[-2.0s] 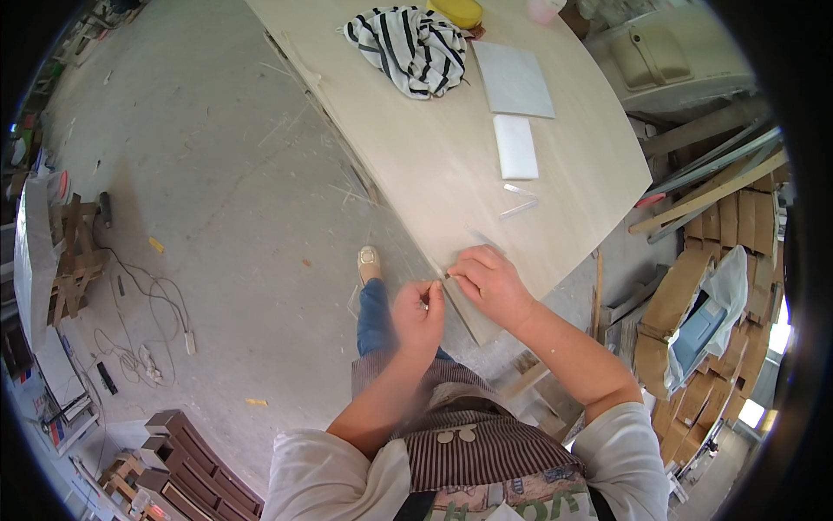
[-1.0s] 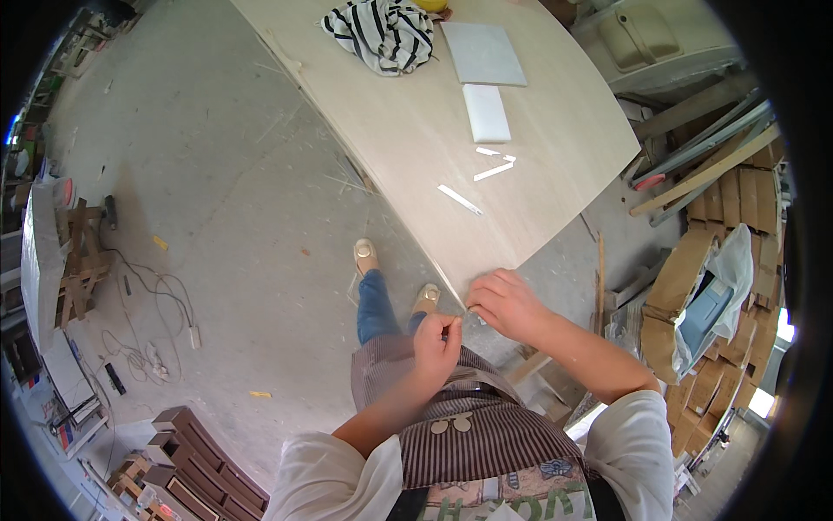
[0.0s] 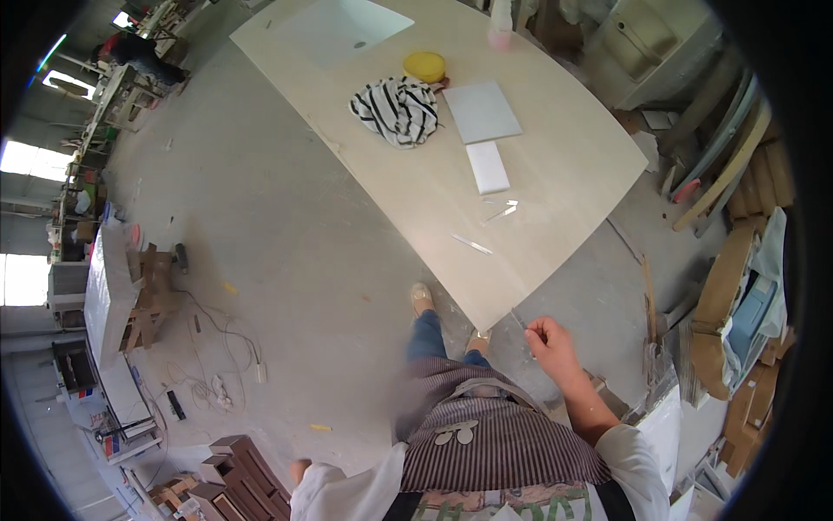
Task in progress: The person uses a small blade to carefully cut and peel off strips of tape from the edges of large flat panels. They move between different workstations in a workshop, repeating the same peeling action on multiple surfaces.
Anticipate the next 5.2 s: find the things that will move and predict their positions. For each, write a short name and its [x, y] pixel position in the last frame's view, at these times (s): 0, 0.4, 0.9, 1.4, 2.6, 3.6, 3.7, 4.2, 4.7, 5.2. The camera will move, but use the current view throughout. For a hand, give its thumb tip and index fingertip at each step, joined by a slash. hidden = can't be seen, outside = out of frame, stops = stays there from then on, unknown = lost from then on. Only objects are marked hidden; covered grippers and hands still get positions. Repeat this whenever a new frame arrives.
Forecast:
small metal blade: [519, 322] [504, 314] [503, 322] [494, 312] [529, 266] [483, 308] [481, 309] [473, 318] stops
thin clear tape strip: [342, 203] [315, 182] [313, 210] [325, 196] hidden hidden hidden hidden hidden hidden
left hand: [307, 452]/[304, 453] [321, 207]/[314, 209] [297, 249]/[293, 252] [343, 241]/[340, 225] [525, 256]/[521, 254] [480, 300]/[477, 296] [477, 302]/[475, 298] [464, 310]/[464, 308] [465, 312]/[466, 311] [467, 307]/[469, 304]
right hand: [524, 334]/[527, 331] [514, 329]/[516, 327] [502, 338]/[504, 341] [504, 325]/[502, 326] [536, 272]/[531, 274] [488, 315]/[487, 315] [485, 318]/[485, 317] [472, 327]/[472, 328] [465, 327]/[466, 325] [464, 324]/[466, 324]

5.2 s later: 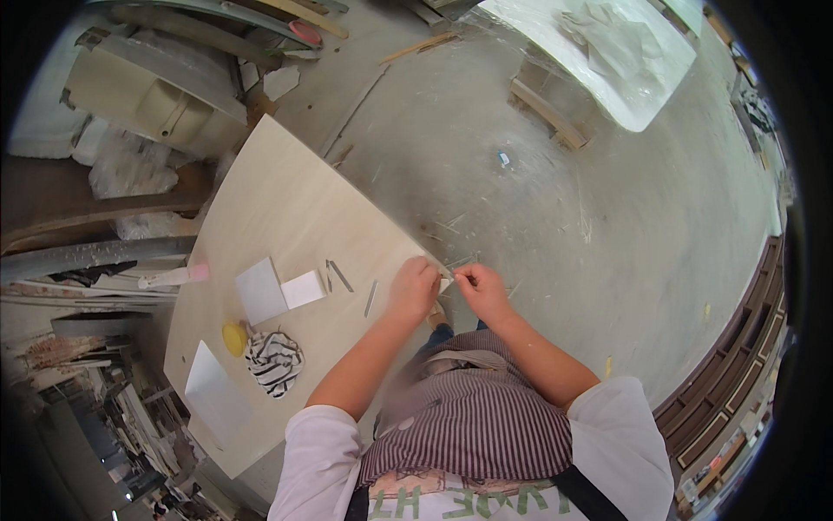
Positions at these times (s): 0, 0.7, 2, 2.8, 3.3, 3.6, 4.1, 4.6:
small metal blade: [448, 275] [448, 272] [556, 277] [443, 271] [381, 235] [382, 237] [421, 272] [448, 296]
left hand: [436, 279]/[432, 279] [435, 276]/[437, 275] [451, 291]/[442, 265] [428, 275]/[429, 279] [378, 238]/[374, 245] [379, 240]/[377, 248] [417, 277]/[417, 281] [446, 305]/[447, 304]
right hand: [456, 277]/[458, 273] [457, 279]/[459, 275] [561, 280]/[563, 283] [456, 267]/[453, 269] [389, 231]/[386, 229] [390, 235]/[387, 232] [426, 274]/[423, 268] [452, 294]/[446, 289]

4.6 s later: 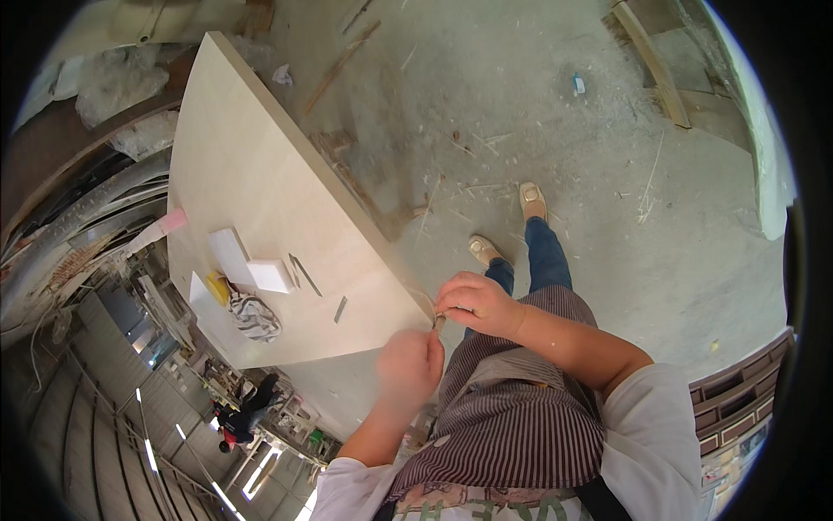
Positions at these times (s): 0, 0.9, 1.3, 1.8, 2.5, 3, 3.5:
small metal blade: [436, 322] [460, 302] [454, 324] [436, 324] [445, 304] [464, 290] [421, 334]
left hand: [429, 334]/[426, 343] [447, 333]/[448, 329] [444, 316]/[445, 310] [429, 306]/[428, 305] [431, 281]/[433, 280] [466, 282]/[465, 267] [409, 332]/[408, 328]
right hand: [444, 312]/[438, 307] [480, 303]/[475, 282] [457, 346]/[460, 336] [438, 354]/[442, 340] [449, 326]/[452, 312] [453, 307]/[454, 301] [418, 335]/[424, 329]

